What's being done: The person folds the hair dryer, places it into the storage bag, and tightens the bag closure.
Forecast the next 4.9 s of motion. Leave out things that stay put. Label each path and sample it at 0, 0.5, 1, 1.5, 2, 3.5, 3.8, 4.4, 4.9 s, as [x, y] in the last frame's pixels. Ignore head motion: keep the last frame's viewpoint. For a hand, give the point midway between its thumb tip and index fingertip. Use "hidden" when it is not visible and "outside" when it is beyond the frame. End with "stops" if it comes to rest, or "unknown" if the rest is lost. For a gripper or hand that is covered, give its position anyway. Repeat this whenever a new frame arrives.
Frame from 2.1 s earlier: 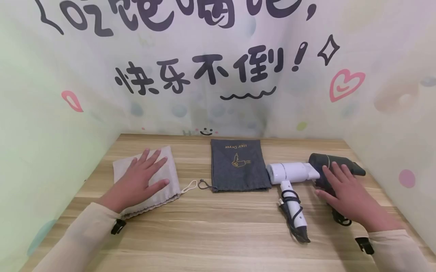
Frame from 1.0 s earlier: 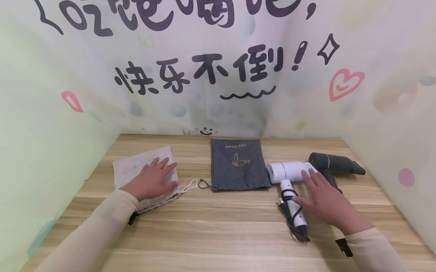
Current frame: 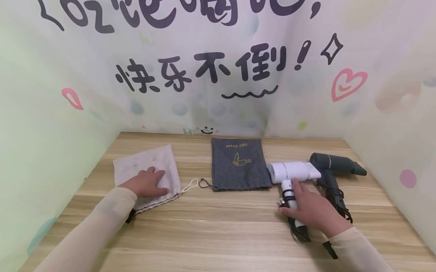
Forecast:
white folding hair dryer: [290, 176] [290, 176] [289, 176] [288, 175] [286, 172] [275, 163] [274, 162] [272, 160] [267, 162]
right hand: [285, 194] [284, 195] [285, 196] [290, 195] [294, 193] [303, 171] [302, 171] [296, 173] [293, 172]

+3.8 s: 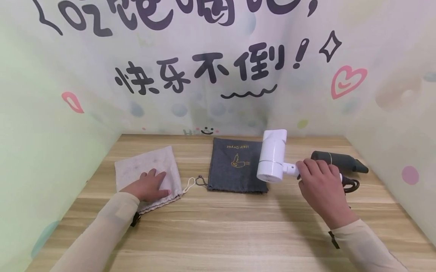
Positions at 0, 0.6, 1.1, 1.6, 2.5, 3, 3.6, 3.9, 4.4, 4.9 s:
white folding hair dryer: [275, 162] [272, 159] [267, 161] [263, 163] [257, 163] [251, 161] [242, 160] [236, 161] [232, 160] [228, 159]
left hand: [167, 183] [167, 183] [167, 183] [167, 183] [191, 171] [201, 173] [216, 174] [230, 176] [239, 173] [234, 169]
right hand: [302, 170] [297, 171] [293, 171] [289, 172] [284, 173] [277, 171] [267, 169] [261, 170] [256, 172] [253, 170]

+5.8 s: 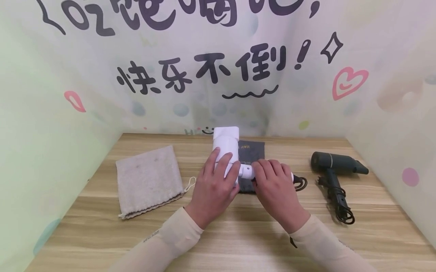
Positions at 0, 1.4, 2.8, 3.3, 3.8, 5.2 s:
left hand: [235, 171] [233, 178] [231, 179] stops

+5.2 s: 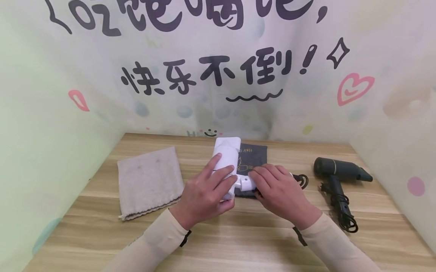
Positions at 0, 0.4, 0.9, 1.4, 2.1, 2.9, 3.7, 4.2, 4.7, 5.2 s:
left hand: [231, 185] [232, 186] [232, 188] [232, 189] [232, 189] [230, 190] [230, 191] stops
right hand: [253, 180] [253, 182] [254, 184] [254, 184] [253, 184] [251, 186] [251, 187] stops

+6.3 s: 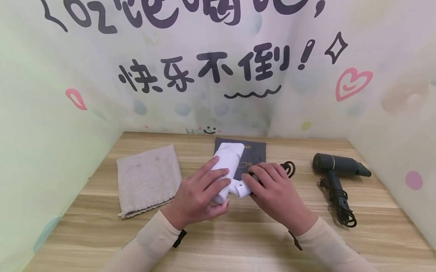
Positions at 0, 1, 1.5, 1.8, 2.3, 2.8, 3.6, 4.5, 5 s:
white folding hair dryer: [227, 173] [230, 175] [230, 176] [230, 176] [230, 178] stops
left hand: [226, 188] [229, 190] [229, 191] [229, 192] [229, 195] [228, 196] [228, 200] [225, 196] [221, 198]
right hand: [246, 181] [250, 182] [249, 183] [249, 185] [246, 185] [245, 185] [244, 189] [239, 193] [248, 191]

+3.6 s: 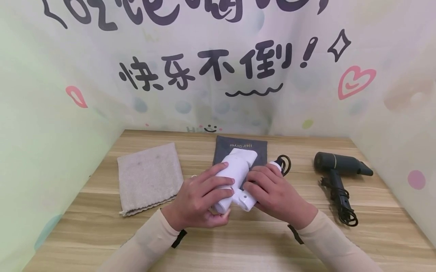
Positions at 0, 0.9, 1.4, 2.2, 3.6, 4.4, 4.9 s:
white folding hair dryer: [233, 180] [232, 179] [231, 180] [240, 178] [259, 174] [262, 173] [264, 174]
dark gray drawstring bag: [241, 165] [241, 165] [241, 165] [241, 165] [239, 164] [226, 160] [217, 160]
left hand: [229, 199] [226, 195] [222, 197] [224, 189] [220, 180] [222, 187] [222, 185]
right hand: [246, 189] [241, 192] [249, 191] [252, 198] [268, 195] stops

